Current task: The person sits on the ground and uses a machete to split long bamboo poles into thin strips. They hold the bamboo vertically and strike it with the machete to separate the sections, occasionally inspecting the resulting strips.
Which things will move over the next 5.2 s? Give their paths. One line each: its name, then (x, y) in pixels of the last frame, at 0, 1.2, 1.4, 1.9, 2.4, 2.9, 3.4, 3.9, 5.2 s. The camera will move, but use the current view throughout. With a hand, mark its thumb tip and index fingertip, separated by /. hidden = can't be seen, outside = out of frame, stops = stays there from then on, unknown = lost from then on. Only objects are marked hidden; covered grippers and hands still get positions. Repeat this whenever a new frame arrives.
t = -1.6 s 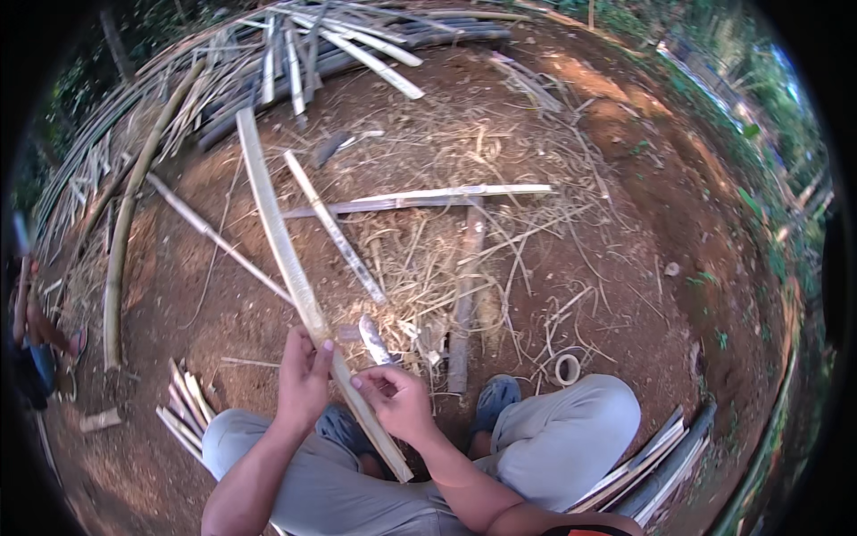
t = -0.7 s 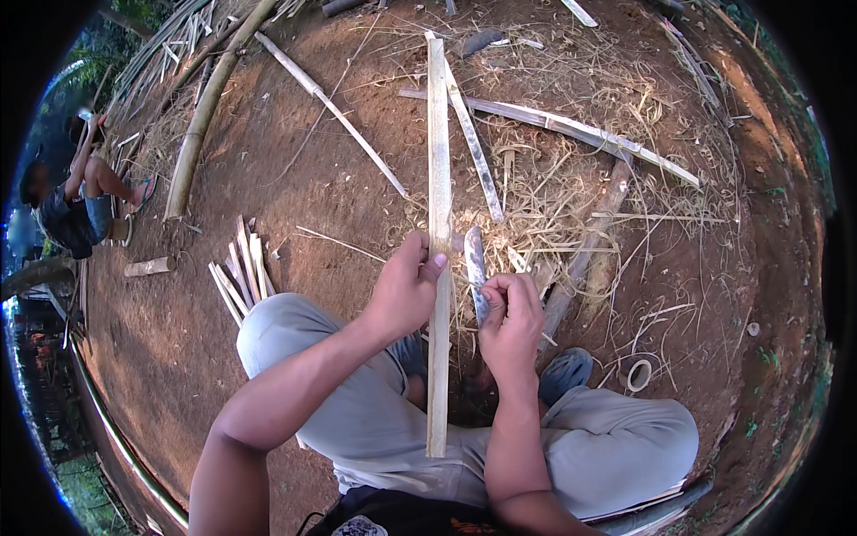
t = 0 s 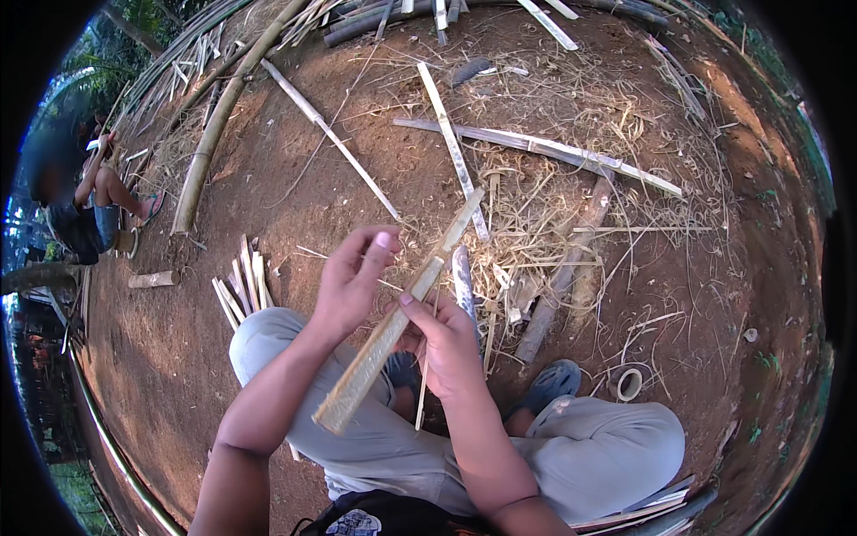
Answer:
flat bamboo strip with a pale face and dark back: (412, 297) (310, 198) (295, 200) (303, 191) (309, 203) (315, 202) (301, 198) (290, 197) (345, 185)
machete: (466, 297) (477, 323) (478, 314) (506, 166) (434, 257) (437, 261) (441, 267) (443, 259) (369, 226)
left hand: (381, 238)/(395, 235) (219, 11)/(244, 28) (208, 19)/(228, 37) (214, 19)/(247, 25) (212, 24)/(240, 27) (212, 10)/(237, 22) (185, 23)/(207, 33) (154, 25)/(179, 26) (140, 52)/(187, 52)
right hand: (408, 298)/(403, 299) (473, 369)/(493, 358) (471, 349)/(485, 337) (448, 342)/(484, 290) (436, 334)/(447, 292) (441, 333)/(450, 299) (447, 331)/(457, 305) (447, 327)/(459, 312) (416, 370)/(433, 311)

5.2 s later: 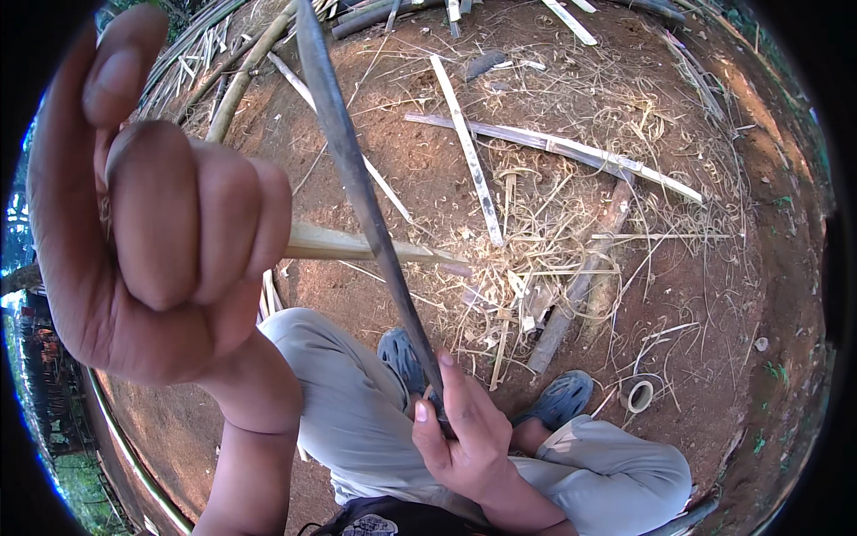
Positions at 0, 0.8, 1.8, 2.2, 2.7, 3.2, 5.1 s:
flat bamboo strip with a pale face and dark back: (341, 245) (340, 260) (332, 283) (367, 277) (349, 250) (328, 236) hidden
machete: (379, 241) (442, 267) (386, 240) (312, 257) (431, 270) (427, 274) (460, 283)
left hand: (66, 100)/(103, 98) (93, 59)/(166, 35) (33, 275)/(59, 205) (46, 302)/(78, 303) (38, 207)/(88, 236) (71, 107)/(101, 174) unknown
right hand: (427, 400)/(447, 343) (458, 361)/(470, 316) (435, 383)/(440, 355) (420, 406)/(426, 381) (445, 358)/(450, 348) (443, 354)/(450, 345) (460, 342)/(466, 349)

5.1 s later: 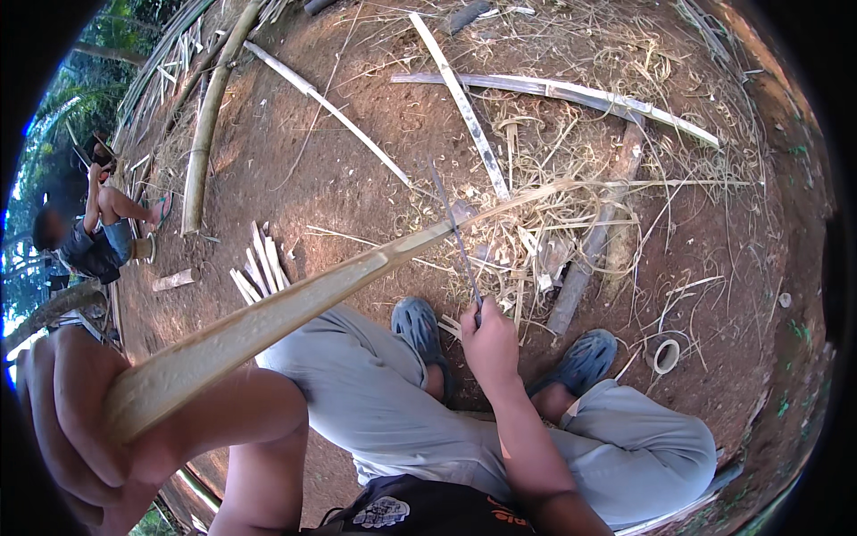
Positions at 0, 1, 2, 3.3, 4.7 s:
flat bamboo strip with a pale face and dark back: hidden (320, 264) (270, 241) (247, 172) (271, 195)
machete: (461, 248) (478, 245) (467, 249) (397, 372) (397, 372)
right hand: (473, 308)/(480, 315) (488, 309)/(495, 315) (486, 312)/(492, 315) (308, 415)/(291, 354) (452, 263)/(459, 250)

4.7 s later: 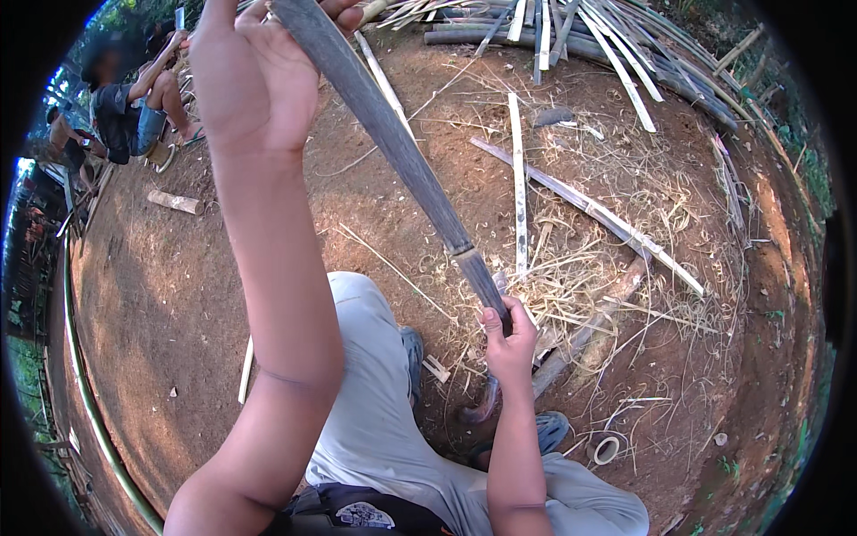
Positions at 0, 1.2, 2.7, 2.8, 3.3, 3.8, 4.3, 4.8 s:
flat bamboo strip with a pale face and dark back: (422, 185) (500, 212) (577, 307) (576, 307) (573, 325) (575, 337) (589, 349) (602, 332)
machete: (493, 368) (491, 342) (519, 360) (518, 361) (524, 374) (601, 304) (679, 262) (716, 231)
left hand: outside (517, 181)/(534, 179) (570, 389)/(561, 376) (569, 392)/(560, 378) (567, 403)/(555, 396) (565, 406)/(552, 397) (567, 423)/(557, 411) (575, 416)/(565, 403)
right hand: (483, 308)/(488, 302) (481, 363)/(498, 357) (572, 360)/(576, 356) (572, 359)/(576, 357) (582, 359)/(586, 364) (631, 334)/(634, 342) (677, 298)/(676, 305) (698, 283)/(698, 294)

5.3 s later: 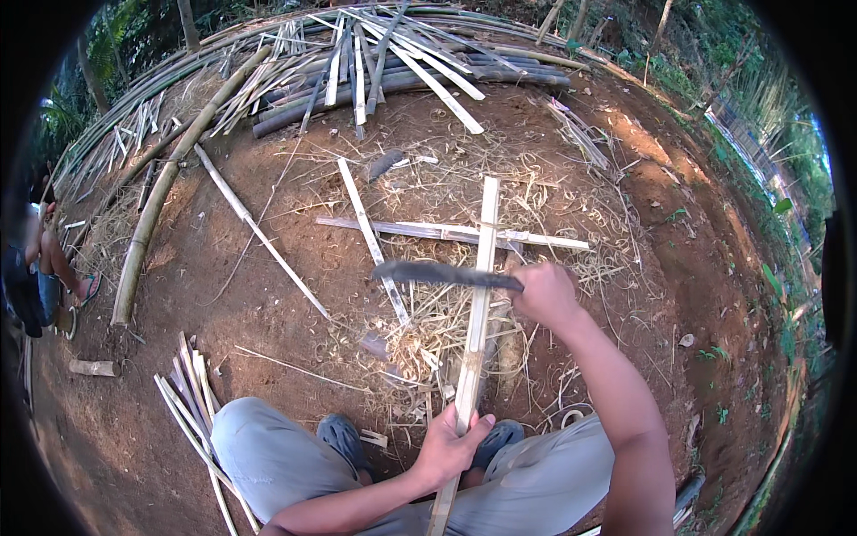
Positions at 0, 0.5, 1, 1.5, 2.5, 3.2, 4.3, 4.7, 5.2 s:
flat bamboo strip with a pale face and dark back: (473, 355) (481, 359) (482, 356) (538, 344) (456, 345) (436, 365) (457, 374) (471, 377) (507, 381)
machete: (475, 279) (499, 192) (510, 192) (502, 165) (417, 390) (425, 366) (448, 320) (453, 325) (570, 219)
left hand: (491, 418)/(473, 423) (497, 428)/(478, 433) (498, 417)/(482, 423) (526, 440)/(509, 445) (462, 398)/(466, 414) (447, 409)/(448, 418) (462, 414)/(466, 430) (477, 425)/(479, 440) (503, 445)/(505, 458)
right hand: (518, 285)/(520, 290) (521, 233)/(527, 238) (530, 225)/(537, 227) (508, 205)/(516, 213) (484, 381)/(487, 378) (484, 361)/(490, 359) (504, 311)/(506, 315) (501, 302)/(504, 305) (580, 242)/(584, 245)

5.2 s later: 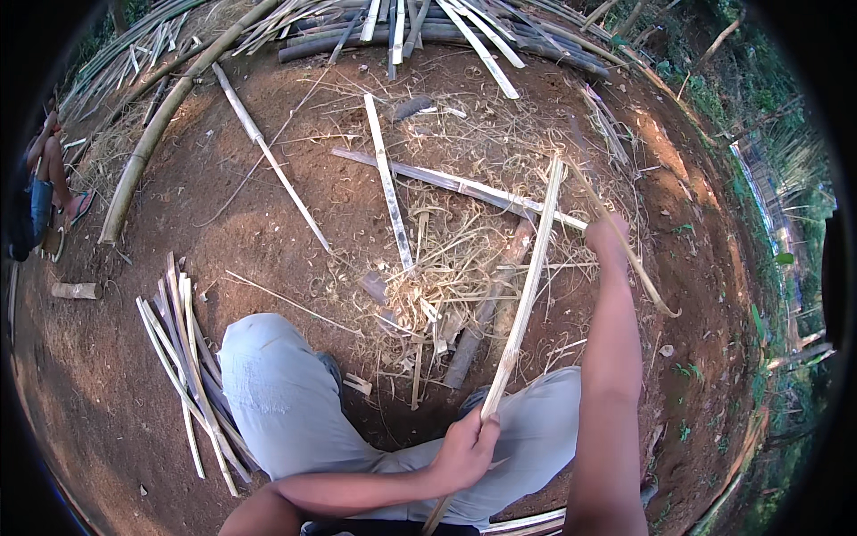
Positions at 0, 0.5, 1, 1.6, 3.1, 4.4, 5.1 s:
flat bamboo strip with a pale face and dark back: (513, 346) (458, 258) (450, 266) (459, 274) (492, 292) (442, 295) (464, 292)
machete: (593, 201) (589, 171) (403, 286) (407, 282) (623, 168) (429, 271) (497, 194)
left hand: (499, 411)/(498, 425) (450, 306)/(472, 315) (451, 295)/(459, 313) (457, 327)/(464, 333) (493, 341)/(487, 349) (447, 308)/(446, 330) (464, 328)/(460, 345)
right hand: (599, 226)/(601, 230) (577, 216)/(583, 229) (481, 303)/(493, 296) (488, 302)/(492, 291) (595, 204)/(600, 217) (492, 266)/(493, 268) (525, 228)/(524, 231)

